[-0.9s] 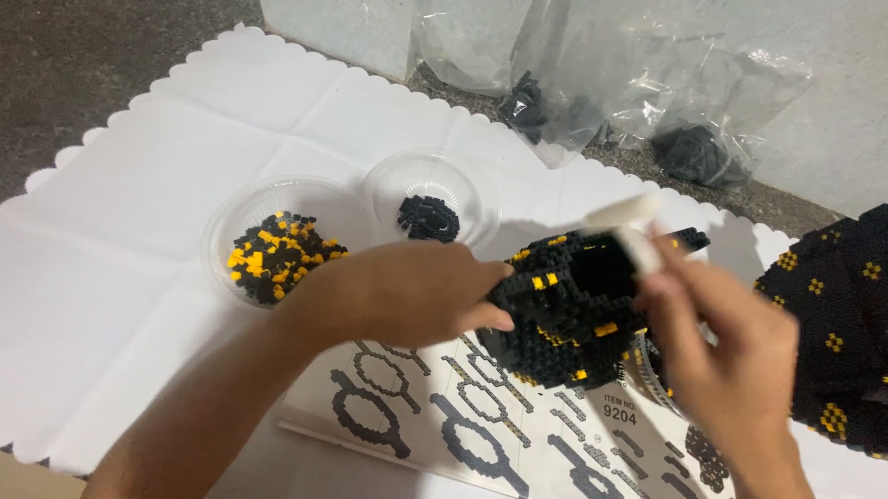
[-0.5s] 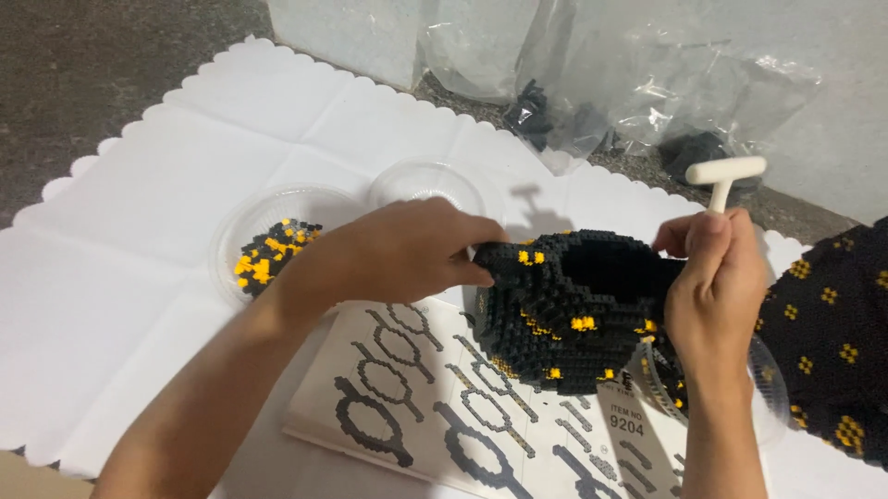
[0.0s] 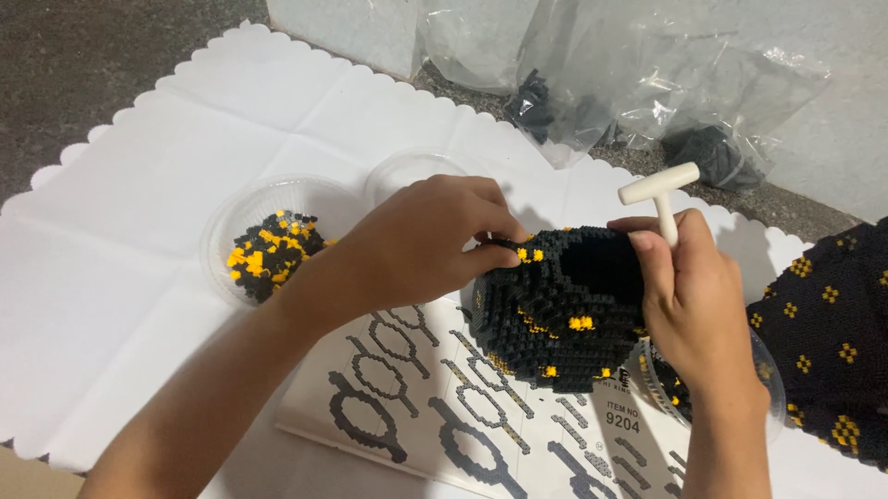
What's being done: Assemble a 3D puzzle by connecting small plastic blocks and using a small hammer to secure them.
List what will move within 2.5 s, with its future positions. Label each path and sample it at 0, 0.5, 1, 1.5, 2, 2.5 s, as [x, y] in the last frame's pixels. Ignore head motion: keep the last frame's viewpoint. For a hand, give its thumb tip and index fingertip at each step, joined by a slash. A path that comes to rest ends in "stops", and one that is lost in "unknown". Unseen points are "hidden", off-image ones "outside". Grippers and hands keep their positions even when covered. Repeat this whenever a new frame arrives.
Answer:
black and yellow block model: [576, 305] [585, 333] [589, 350] stops
small white hammer: [662, 197] [669, 211] [649, 231] [639, 230] [633, 234] [636, 241]
left hand: [512, 258]/[520, 248] [510, 279]/[520, 269] [512, 302]/[529, 304] [518, 298]/[535, 305] [511, 305]/[519, 301] [506, 302]/[505, 292]
right hand: [646, 230]/[630, 230] [625, 263]/[680, 282] [616, 276]/[686, 302] [609, 270]/[679, 303] [602, 273]/[665, 308] [604, 284]/[656, 312]

